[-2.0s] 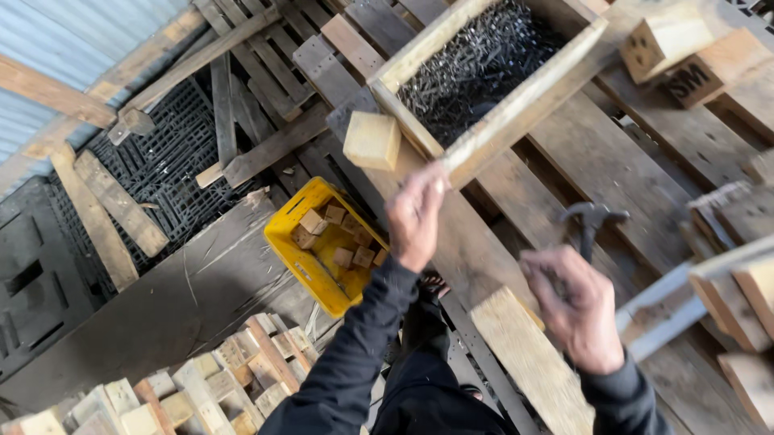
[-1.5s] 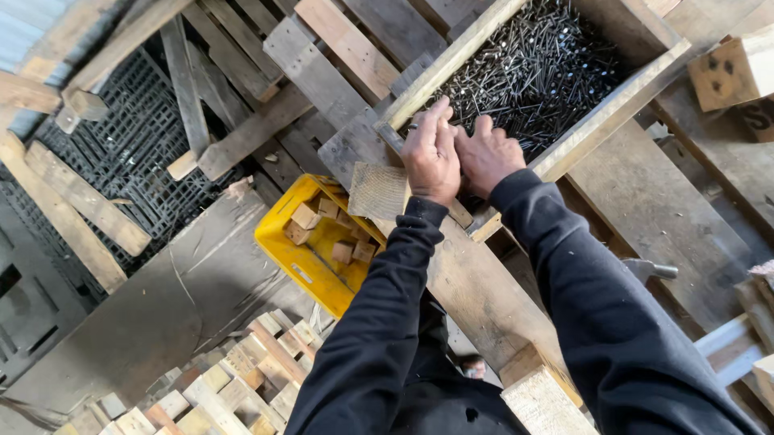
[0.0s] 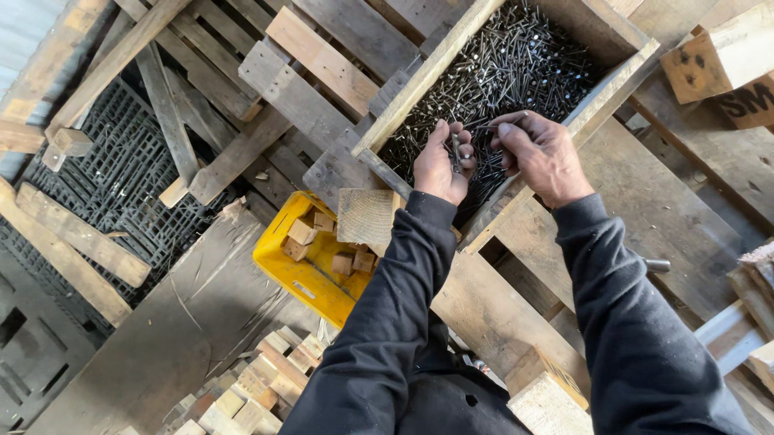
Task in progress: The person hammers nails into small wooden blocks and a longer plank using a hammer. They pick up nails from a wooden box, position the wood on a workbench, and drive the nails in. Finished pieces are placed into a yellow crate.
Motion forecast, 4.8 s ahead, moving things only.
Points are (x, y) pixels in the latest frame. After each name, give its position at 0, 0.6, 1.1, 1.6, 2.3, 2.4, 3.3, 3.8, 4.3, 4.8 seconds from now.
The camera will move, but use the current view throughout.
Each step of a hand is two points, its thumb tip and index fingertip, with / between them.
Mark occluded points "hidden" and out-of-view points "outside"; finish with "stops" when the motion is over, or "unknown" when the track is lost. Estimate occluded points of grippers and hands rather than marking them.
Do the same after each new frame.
claw hammer: (654, 266) (654, 266) (654, 266) (654, 266) (697, 383) (716, 416) outside outside outside outside
handful of nails: (456, 152) (460, 154) (456, 168) (574, 323) (573, 423) (569, 430) outside outside outside outside
left hand: (438, 110)/(460, 115) (443, 119)/(463, 114) (452, 126)/(470, 120) (582, 306)/(589, 305) (585, 421)/(583, 421) (576, 427)/(577, 426) outside outside outside outside
right hand: (502, 127)/(491, 129) (493, 158)/(484, 145) (531, 177)/(524, 154) (589, 322)/(593, 321) (624, 363)/(644, 358) (635, 378)/(651, 375) outside outside outside outside

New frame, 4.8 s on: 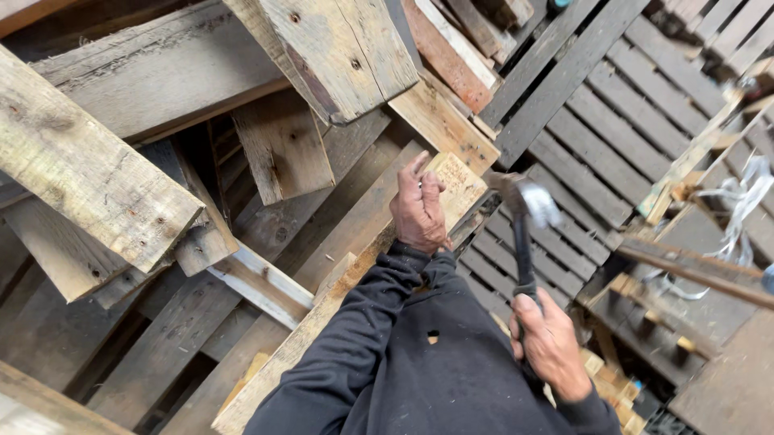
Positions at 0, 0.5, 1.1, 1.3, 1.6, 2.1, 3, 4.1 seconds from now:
claw hammer: (524, 248) (575, 241) (722, 370) (660, 370) (737, 361) (545, 250) (493, 233) (507, 245)
handful of nails: (422, 181) (404, 175) (405, 168) (399, 172) (403, 166) (396, 165) (409, 212) (409, 180)
left hand: (433, 174)/(428, 155) (413, 167)/(411, 160) (410, 162)/(410, 152) (407, 165)/(408, 159) (413, 161)/(409, 154) (408, 157)/(408, 154) (403, 187)/(406, 189) (440, 177)/(437, 164)
right hand: (528, 306)/(521, 316) (570, 314)/(557, 317) (700, 353)/(664, 347) (574, 311)/(560, 316) (726, 372)/(683, 361) (520, 286)/(515, 290) (496, 276)/(490, 286) (503, 285)/(497, 287)

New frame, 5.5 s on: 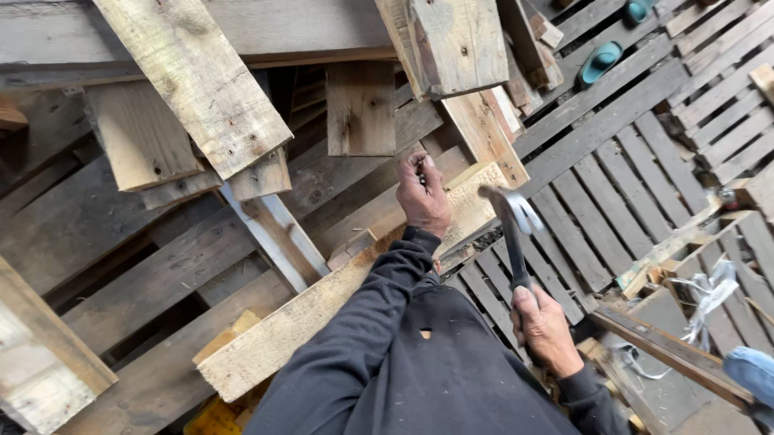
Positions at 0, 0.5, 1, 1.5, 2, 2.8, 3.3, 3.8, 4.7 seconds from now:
claw hammer: (514, 251) (520, 251) (524, 248) (488, 230) (391, 139) (418, 174) stops
handful of nails: (421, 170) (421, 166) (428, 163) (387, 189) (255, 315) hidden hidden hidden hidden
long pale plank: (348, 284) (348, 284) (348, 284) (348, 284) (348, 284) (370, 255) (369, 247) (379, 249) (382, 256)
small pale wooden block: (352, 248) (352, 248) (352, 248) (352, 248) (352, 248) (358, 213) (382, 247) (372, 260) (352, 286)
left hand: (429, 157)/(428, 153) (427, 157)/(427, 152) (435, 155)/(437, 153) (392, 175)/(408, 175) (323, 304)/(265, 285) (377, 287)/(324, 232) (363, 277)/(319, 244) (356, 294)/(313, 265) (353, 304)/(304, 257)
right hand: (526, 290)/(520, 302) (522, 287)/(511, 298) (525, 294)/(516, 308) (504, 278)/(511, 267) (419, 161)/(433, 131) (379, 262)/(365, 232) (374, 253)/(359, 228) (390, 297)/(377, 294) (372, 272)/(326, 292)

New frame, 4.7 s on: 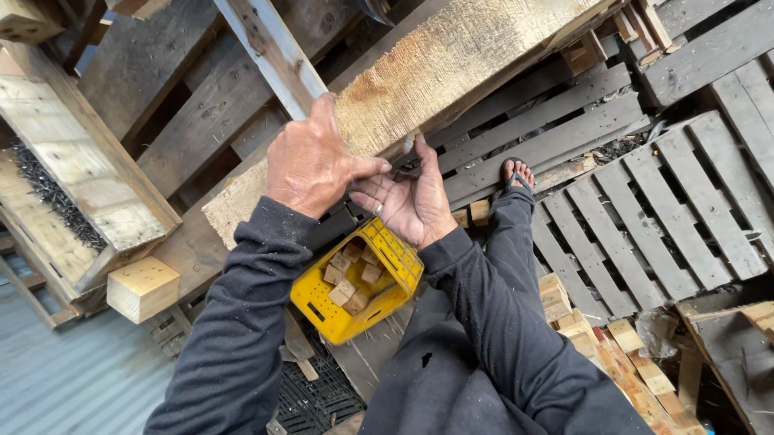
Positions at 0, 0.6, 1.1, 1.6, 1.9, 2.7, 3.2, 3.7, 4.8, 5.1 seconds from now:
claw hammer: (377, 12) (377, 12) (377, 12) outside outside (525, 104) (509, 143) (496, 150) (532, 137) (567, 89)
handful of nails: hidden hidden hidden (300, 134) (344, 142) (360, 127) (351, 110) (331, 114) (385, 73) (394, 66)
long pale plank: (423, 91) (429, 85) (426, 89) (386, 87) stops
left hand: (388, 165)/(328, 98) (388, 166)/(331, 106) (395, 160)/(343, 108) (265, 117)/(291, 99) (313, 123)/(318, 99) (349, 83)/(357, 96) (373, 82)/(371, 74) (345, 93)/(352, 94) (423, 72)/(420, 59) (413, 73)/(417, 52)
right hand: (421, 130)/(362, 152) (428, 122)/(365, 150) (429, 110)/(365, 137) outside outside (552, 190)/(551, 172) (513, 206)/(523, 203) (513, 214)/(519, 206) (525, 209)/(543, 209) (541, 212)/(548, 190)

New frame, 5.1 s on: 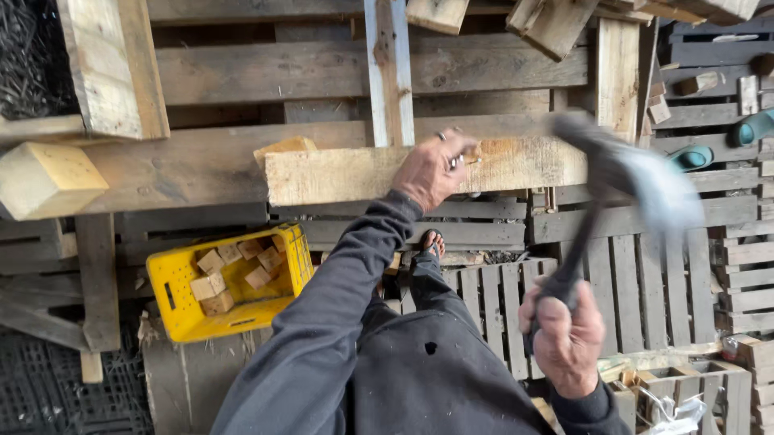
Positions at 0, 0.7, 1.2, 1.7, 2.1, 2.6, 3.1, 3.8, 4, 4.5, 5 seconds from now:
claw hammer: (587, 236) (528, 212) (538, 206) (545, 205) (553, 206) (507, 213) (517, 223) (523, 246) (530, 246) (580, 228) (634, 277)
handful of nails: (450, 151) (414, 124) (412, 119) (411, 118) (405, 122) (404, 113) (421, 152) (426, 156) (424, 154) (389, 101) (387, 98)
left hand: (461, 163)/(468, 152) (423, 115)/(423, 108) (417, 115)/(415, 101) (417, 112)/(418, 113) (414, 117)/(413, 114) (419, 104)/(419, 108) (448, 153)/(447, 153) (459, 169)/(457, 160) (457, 155)/(459, 140) (407, 91)/(395, 79) (404, 89)/(393, 70)
right hand: (544, 291)/(538, 279) (529, 259)/(531, 274) (543, 253)/(541, 259) (547, 261)/(547, 267) (531, 247)/(523, 249) (508, 259)/(504, 270) (508, 259)/(508, 272) (509, 286)/(508, 285) (529, 291)/(520, 292) (575, 274)/(558, 276) (641, 276)/(608, 277)

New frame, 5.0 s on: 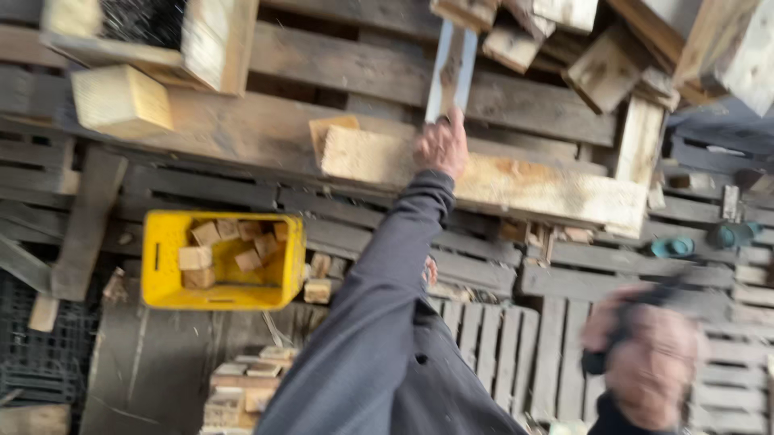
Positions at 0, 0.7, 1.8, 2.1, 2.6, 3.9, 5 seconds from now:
claw hammer: (641, 308) hidden (517, 193) (514, 122) (492, 116) stops
handful of nails: (441, 121) (443, 125) (435, 109) (272, 200) hidden hidden hidden
long pale plank: (484, 180) (484, 180) (484, 180) (484, 180) (484, 180) (484, 180) (466, 175)
small stamped wooden block: (330, 128) (330, 128) (330, 128) (330, 128) (346, 143) (365, 133) (362, 179)
left hand: (458, 117)/(453, 99) (460, 124)/(454, 112) (468, 102)/(455, 102) (288, 151)/(283, 137) (336, 190)/(310, 120) (344, 186)/(338, 116) (334, 162)/(333, 159)
right hand: (639, 319)/(608, 317) (717, 355)/(684, 335) (523, 237)/(526, 244) (537, 154)/(553, 135) (398, 235)/(400, 209) (349, 172)/(342, 138) (352, 187)/(364, 153)

